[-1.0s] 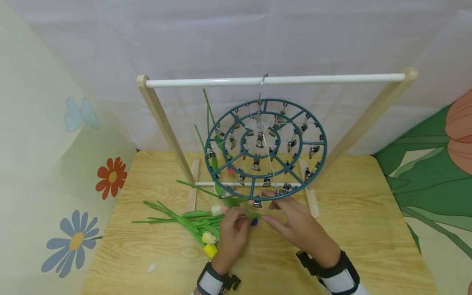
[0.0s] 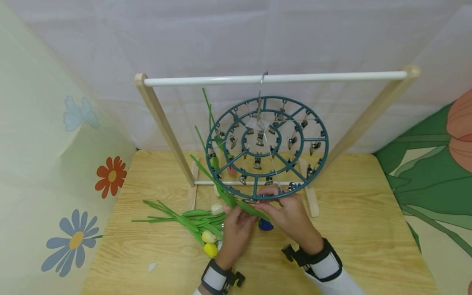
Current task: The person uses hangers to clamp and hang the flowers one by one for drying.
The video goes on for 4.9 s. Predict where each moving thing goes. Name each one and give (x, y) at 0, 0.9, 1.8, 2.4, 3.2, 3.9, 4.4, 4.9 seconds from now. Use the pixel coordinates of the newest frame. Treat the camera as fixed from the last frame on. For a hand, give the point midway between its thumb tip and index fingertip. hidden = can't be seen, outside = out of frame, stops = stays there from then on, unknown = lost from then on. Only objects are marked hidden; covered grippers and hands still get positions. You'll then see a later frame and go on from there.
pale yellow-orange tulip: (186, 222) (186, 222) (186, 222) (187, 222) (194, 216) (223, 231) (231, 225) (236, 217)
left hand: (266, 212) (269, 212) (226, 217) (195, 221) (203, 221) (247, 230) (258, 232) (258, 222)
right hand: (266, 202) (264, 203) (298, 213) (320, 206) (302, 220) (260, 230) (268, 229) (270, 230)

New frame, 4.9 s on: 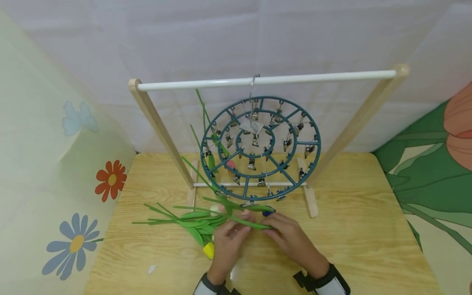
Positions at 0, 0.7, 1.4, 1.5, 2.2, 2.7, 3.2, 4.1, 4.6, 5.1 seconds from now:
pale yellow-orange tulip: (235, 219) (236, 217) (241, 212) (241, 212) (241, 205) (240, 204) (227, 200) (219, 203) (215, 196) (215, 196)
left hand: (259, 222) (261, 226) (266, 222) (266, 220) (269, 219) (269, 217) (254, 215) (235, 209) (212, 206) (185, 215)
right hand: (271, 231) (290, 196) (283, 209) (282, 210) (274, 210) (271, 209) (276, 214) (315, 204) (317, 208) (317, 214)

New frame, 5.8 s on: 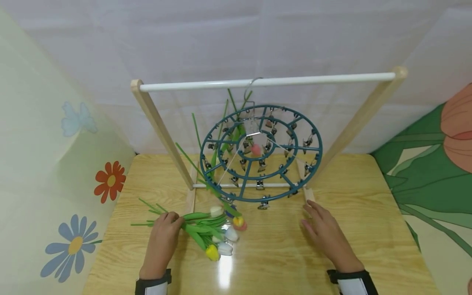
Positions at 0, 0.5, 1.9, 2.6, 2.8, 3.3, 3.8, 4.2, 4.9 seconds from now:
bright yellow tulip: (189, 229) (194, 225) (242, 221) (239, 216) (239, 217) (239, 211) (239, 205) (243, 204) (228, 201)
left hand: (190, 225) (195, 221) (264, 229) (264, 225) (268, 227) (268, 222) (272, 217) (274, 214) (254, 214)
right hand: (312, 215) (303, 217) (281, 233) (278, 215) (271, 204) (271, 208) (270, 212) (271, 211) (289, 218)

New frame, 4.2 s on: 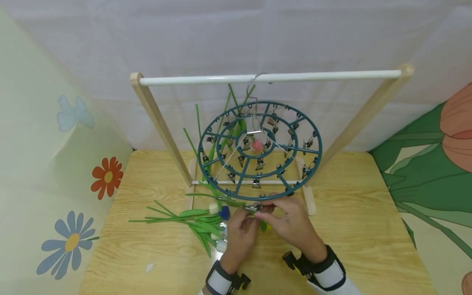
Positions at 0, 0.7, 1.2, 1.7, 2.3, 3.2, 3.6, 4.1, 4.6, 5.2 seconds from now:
bright yellow tulip: (236, 204) (221, 200) (214, 198) (210, 193) (204, 180) stops
pink tulip: (201, 219) (201, 219) (201, 219) (201, 219) (201, 219) (202, 216) (205, 214) (232, 218) (238, 213) (223, 215)
left hand: (268, 214) (248, 211) (236, 205) (231, 200) (214, 200) (186, 217) (190, 216) (219, 219) (238, 224) (246, 218)
right hand: (265, 210) (283, 219) (286, 221) (298, 217) (318, 212) (315, 217) (304, 219) (276, 223) (278, 225) (264, 224)

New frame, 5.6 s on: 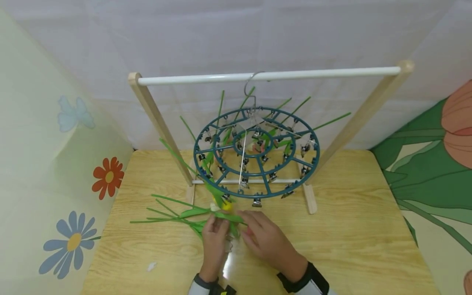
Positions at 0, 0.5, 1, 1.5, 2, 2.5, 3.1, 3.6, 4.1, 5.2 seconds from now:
pink tulip: (215, 213) (216, 210) (217, 203) (218, 200) (220, 198) (222, 199) (220, 199) (225, 199) stops
left hand: (238, 217) (237, 214) (238, 211) (241, 206) (247, 206) (249, 208) (242, 206) (214, 214) (194, 221) (199, 225)
right hand: (251, 220) (239, 199) (230, 195) (236, 195) (239, 194) (239, 195) (242, 210) (294, 213) (314, 211) (303, 218)

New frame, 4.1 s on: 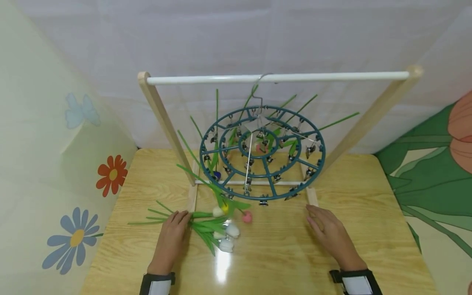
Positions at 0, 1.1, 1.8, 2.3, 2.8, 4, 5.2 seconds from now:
pale blue tulip: (204, 224) (212, 224) (242, 230) (248, 220) (246, 219) (242, 214) (238, 204)
left hand: (197, 221) (202, 225) (239, 231) (254, 230) (262, 221) (264, 220) (263, 211)
right hand: (317, 214) (306, 221) (279, 234) (284, 231) (278, 227) (269, 200) (263, 206)

